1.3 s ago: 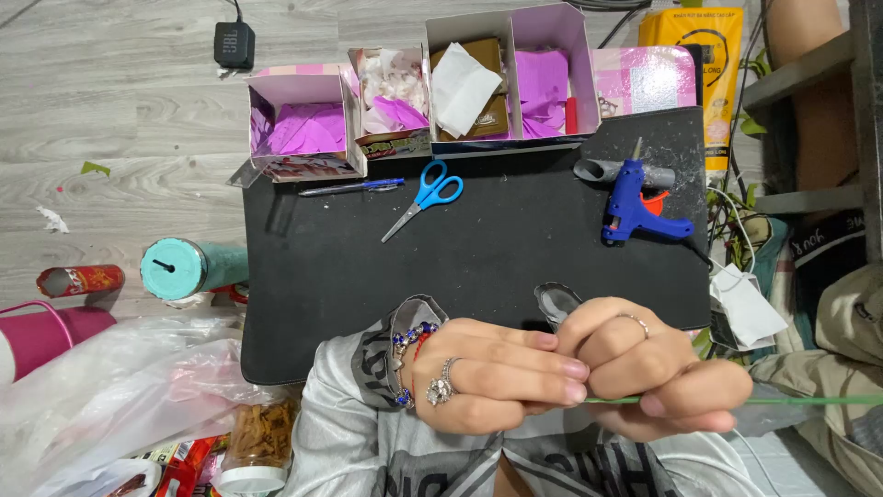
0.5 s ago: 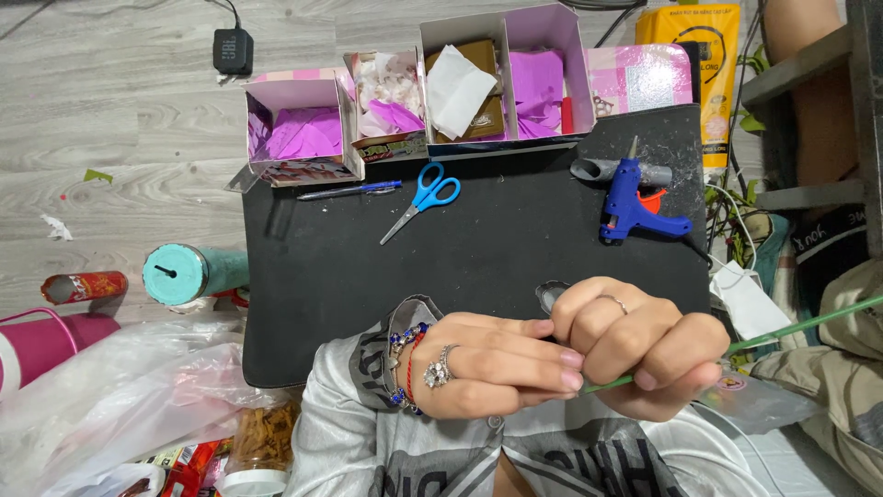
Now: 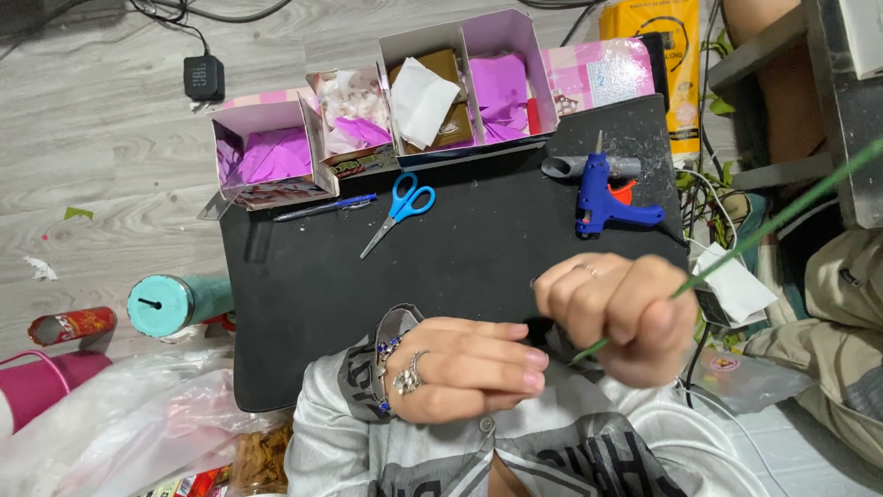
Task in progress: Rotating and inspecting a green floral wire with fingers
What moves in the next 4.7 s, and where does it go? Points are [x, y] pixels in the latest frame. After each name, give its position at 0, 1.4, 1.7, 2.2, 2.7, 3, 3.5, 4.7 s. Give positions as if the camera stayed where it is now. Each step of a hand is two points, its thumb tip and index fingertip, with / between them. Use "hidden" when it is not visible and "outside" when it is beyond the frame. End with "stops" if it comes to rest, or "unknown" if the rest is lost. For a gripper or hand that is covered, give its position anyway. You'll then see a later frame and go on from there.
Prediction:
green floral wire: [724, 258] [867, 341] [826, 348] [832, 321] outside outside outside [774, 230]
left hand: [531, 398]/[506, 398] [597, 313]/[561, 291] [593, 319]/[566, 296] [638, 413]/[588, 391] [544, 380]/[537, 385] [503, 378]/[512, 372] [573, 387]/[587, 340] [505, 355]/[568, 350]
right hand: [661, 311]/[621, 341] [686, 336]/[726, 320] [693, 326]/[735, 315] [653, 295]/[685, 281] [738, 277]/[693, 276] [679, 292]/[646, 282] [697, 242]/[660, 258] [684, 296]/[633, 325]

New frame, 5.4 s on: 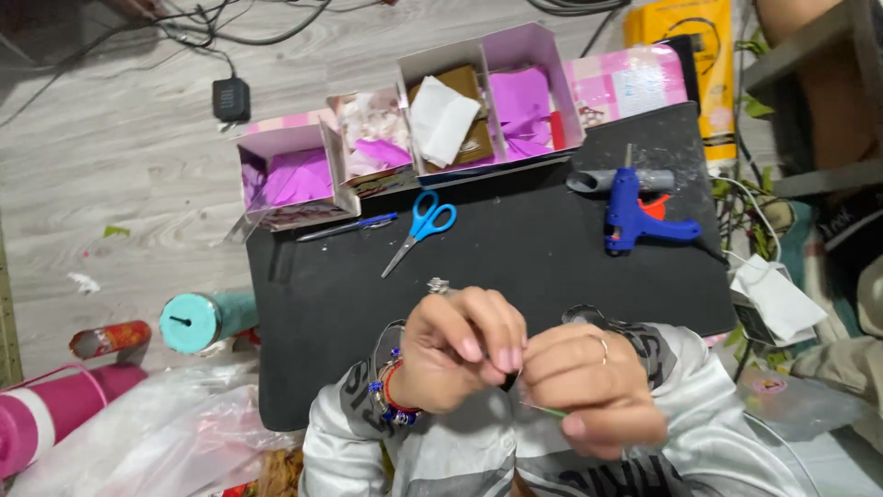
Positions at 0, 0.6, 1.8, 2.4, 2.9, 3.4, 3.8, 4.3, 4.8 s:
green floral wire: [559, 413] [662, 470] [752, 329] [748, 329] [749, 329] [743, 381] [745, 422] [740, 440] [730, 449]
left hand: [499, 377]/[470, 355] [482, 405]/[472, 395] [540, 436]/[582, 426] [546, 432]/[580, 430] [543, 438]/[581, 428] [546, 431]/[576, 431] [539, 417]/[569, 424] [535, 413]/[565, 414] [532, 423]/[554, 400]
right hand: [610, 454]/[580, 423] [601, 486]/[575, 431] [686, 385]/[644, 407] [688, 387]/[643, 399] [697, 388]/[642, 401] [708, 428]/[648, 413] [711, 453]/[642, 423] [701, 461]/[637, 423] [688, 470]/[640, 418]

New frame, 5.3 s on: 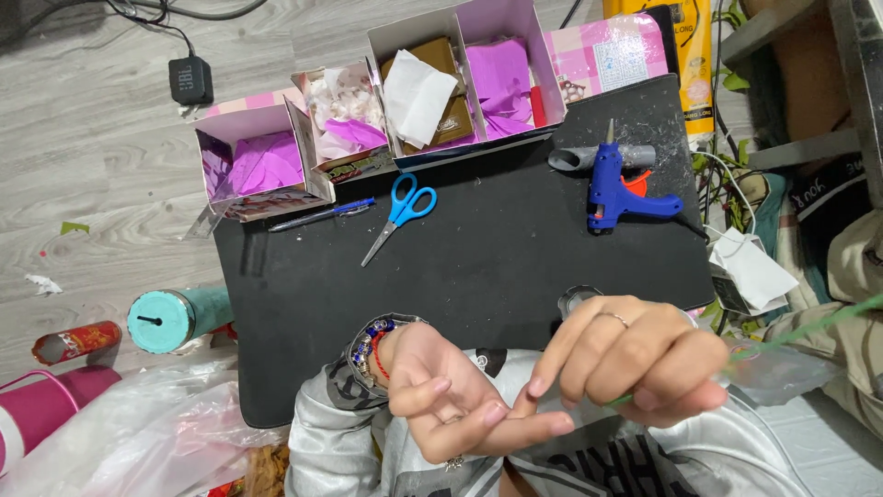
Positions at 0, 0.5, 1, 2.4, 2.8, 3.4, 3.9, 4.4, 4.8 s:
green floral wire: [742, 353] [738, 350] [738, 373] [738, 393] [726, 349] [728, 382] [729, 430] [696, 452] [728, 344]
left hand: [520, 413]/[563, 422] [521, 435]/[560, 423] [517, 435]/[566, 415] [523, 411]/[557, 417] [526, 442]/[560, 418] [529, 415]/[557, 421] [524, 414]/[551, 410] [532, 406]/[565, 405] [542, 454]/[565, 421]
right hand: [722, 397]/[653, 396] [700, 403]/[636, 402] [709, 420]/[643, 398] [715, 437]/[654, 399] [696, 399]/[635, 396] [696, 425]/[635, 400] [688, 457]/[628, 415] [653, 467]/[608, 405] [705, 395]/[644, 398]

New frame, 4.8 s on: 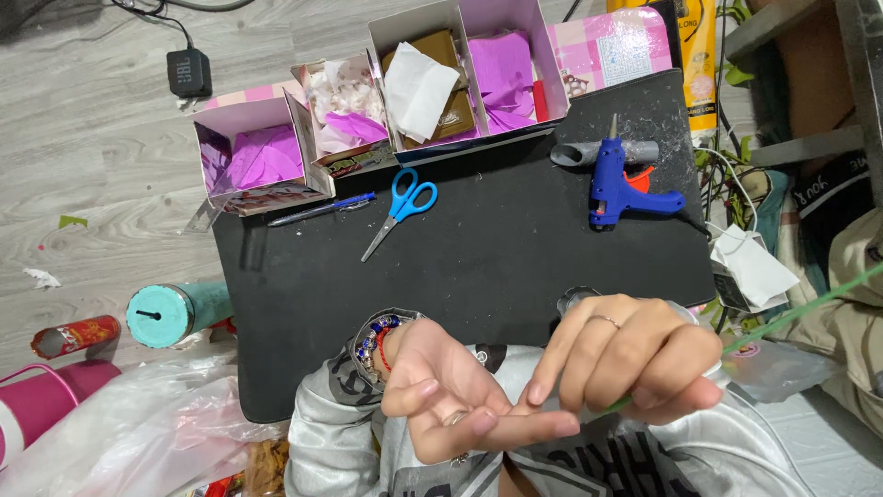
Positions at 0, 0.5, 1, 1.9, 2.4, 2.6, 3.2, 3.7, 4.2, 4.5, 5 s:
green floral wire: [738, 344] [738, 347] [742, 375] [697, 459] [725, 329] [721, 303] [723, 304] [733, 354] [743, 406] [744, 413] [740, 379]
left hand: [544, 452]/[568, 419] [541, 451]/[572, 427] [539, 431]/[566, 426] [527, 413]/[573, 412] [535, 438]/[559, 418] [518, 434]/[560, 403] [521, 445]/[567, 418] [514, 443]/[563, 431] [526, 432]/[558, 412] [520, 438]/[557, 407] [523, 440]/[549, 392]
right hand: [714, 396]/[650, 398] [702, 403]/[637, 402] [712, 420]/[644, 398] [577, 400]/[548, 384] [657, 401]/[620, 396] [640, 397]/[606, 402] [644, 392]/[619, 407] [669, 420]/[625, 418] [677, 452]/[624, 426] [683, 456]/[630, 429] [673, 414]/[634, 416]

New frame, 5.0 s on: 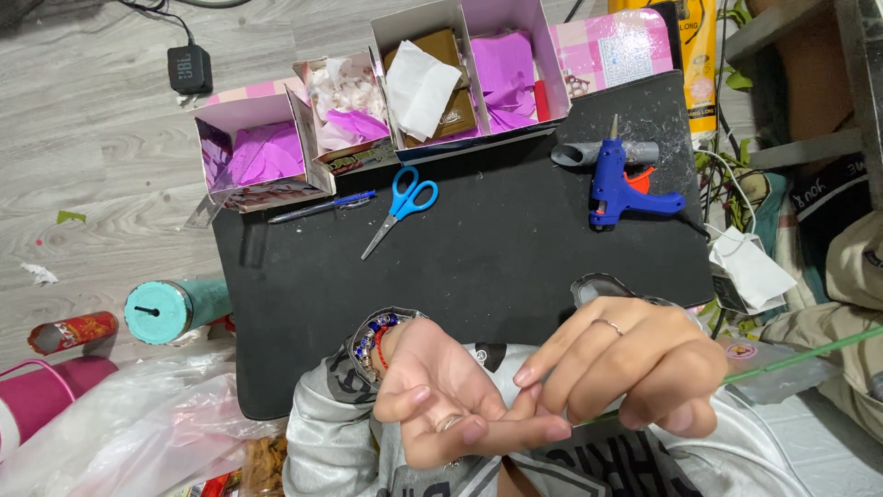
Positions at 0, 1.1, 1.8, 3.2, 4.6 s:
green floral wire: [741, 376] [748, 412] [550, 420] [685, 134] [665, 156]
left hand: [523, 437]/[550, 389] [534, 426]/[559, 428] [458, 406]/[410, 372] [520, 298]/[557, 278] [501, 287]/[542, 295]
right hand: [674, 410]/[635, 413] [628, 426]/[637, 428] [582, 429]/[602, 409] [626, 195]/[600, 214] [587, 231]/[572, 253]

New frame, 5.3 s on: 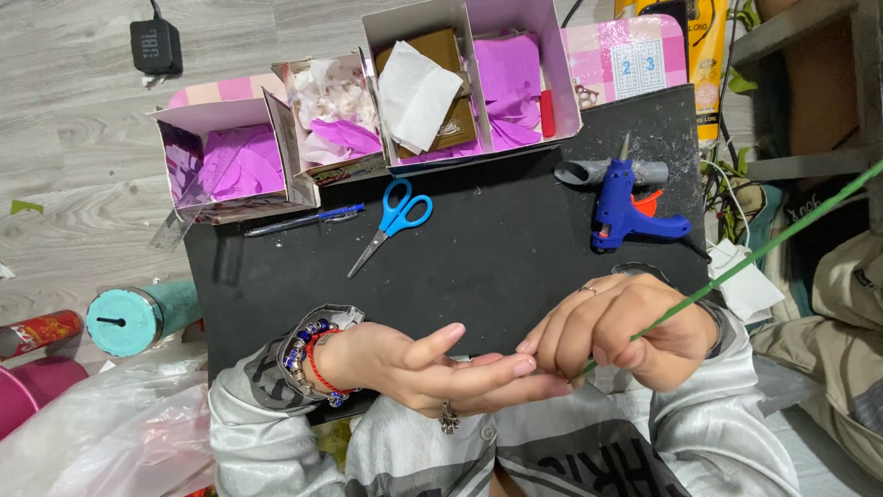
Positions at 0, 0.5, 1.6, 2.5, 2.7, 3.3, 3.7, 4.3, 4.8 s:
green floral wire: [724, 276] [722, 262] [723, 249] [725, 289] [724, 296] [727, 304] [725, 313] [725, 329] [716, 269]
left hand: [526, 379]/[565, 389] [515, 366]/[559, 382] [511, 370]/[556, 394] [516, 399]/[552, 383] [506, 383]/[554, 401] [513, 378]/[555, 403] [505, 380]/[555, 401] [512, 378]/[559, 400] [532, 396]/[561, 390]
right hand: [625, 349]/[605, 371] [630, 342]/[601, 349] [632, 345]/[606, 353] [633, 355]/[601, 365] [654, 364]/[616, 365] [642, 366]/[612, 384] [636, 369]/[609, 381] [657, 378]/[617, 373] [627, 348]/[606, 352]

